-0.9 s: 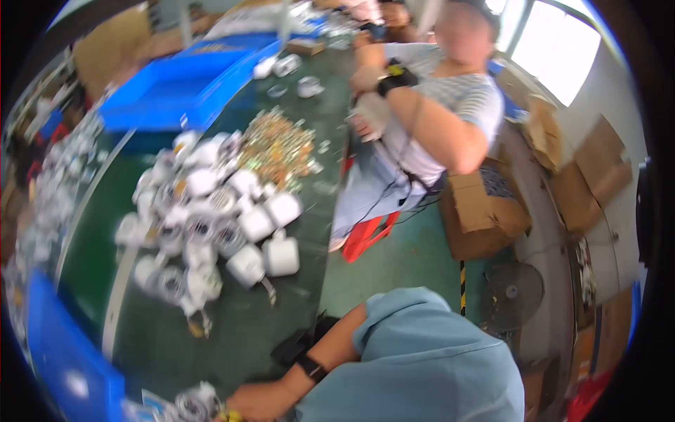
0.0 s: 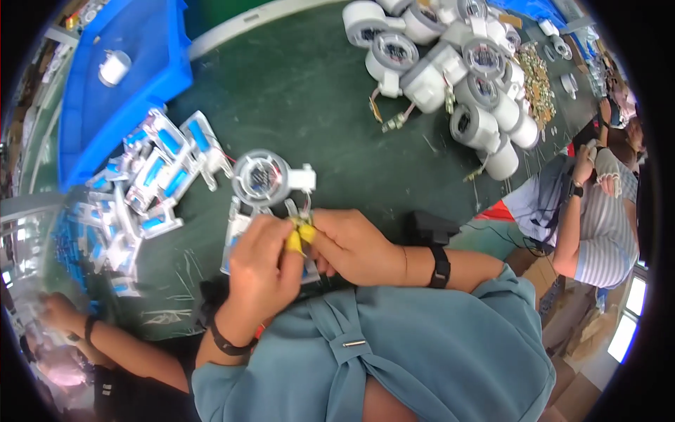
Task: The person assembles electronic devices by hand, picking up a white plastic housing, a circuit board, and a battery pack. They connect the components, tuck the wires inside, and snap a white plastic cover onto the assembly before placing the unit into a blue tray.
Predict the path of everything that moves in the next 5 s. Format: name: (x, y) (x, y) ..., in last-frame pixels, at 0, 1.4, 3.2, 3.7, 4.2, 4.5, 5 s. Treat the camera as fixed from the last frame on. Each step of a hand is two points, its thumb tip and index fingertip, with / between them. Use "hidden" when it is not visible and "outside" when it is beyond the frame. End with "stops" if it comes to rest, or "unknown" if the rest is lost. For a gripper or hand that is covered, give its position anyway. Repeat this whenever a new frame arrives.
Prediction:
white round housing with wired circuit board: (264, 178) (262, 179) (70, 285) stops
white holder with blue battery: (241, 238) (291, 268) hidden hidden hidden hidden hidden
white round housing with wired circuit board: (475, 127) (475, 127) (475, 127) (475, 127) (476, 126) (456, 144) (368, 153)
white holder with blue battery: hidden hidden hidden hidden hidden (105, 230) (276, 236)
left hand: (288, 242)/(291, 225) (290, 242)/(292, 223) (73, 280)/(69, 275) (90, 233)/(89, 238) (75, 253)/(76, 247) (97, 264)/(95, 246) (221, 242)/(223, 224)
right hand: (310, 230)/(305, 242) (309, 254)/(312, 251) (333, 213)/(317, 185) (370, 221)/(365, 200) (455, 179)/(441, 170) (410, 183)/(401, 189) (332, 212)/(327, 220)

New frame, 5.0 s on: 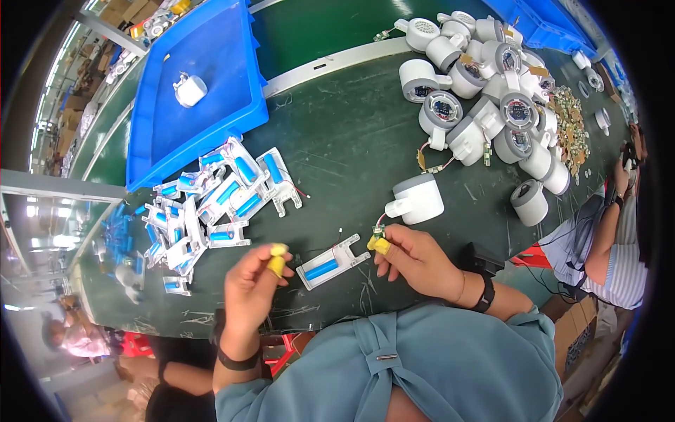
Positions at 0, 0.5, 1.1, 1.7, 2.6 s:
white round housing with wired circuit board: (418, 199) (417, 198) (418, 202) (412, 203) (403, 200)
white holder with blue battery: (330, 264) (343, 255) (361, 259) hidden hidden
left hand: (280, 263)/(284, 248) (332, 244)/(337, 228) (357, 257)/(360, 242) (347, 240)/(348, 230) (351, 244)/(349, 231)
right hand: (383, 247)/(377, 254) (385, 247)/(377, 252) (386, 253)/(377, 258) (372, 247)/(375, 248) (359, 245)/(360, 245)

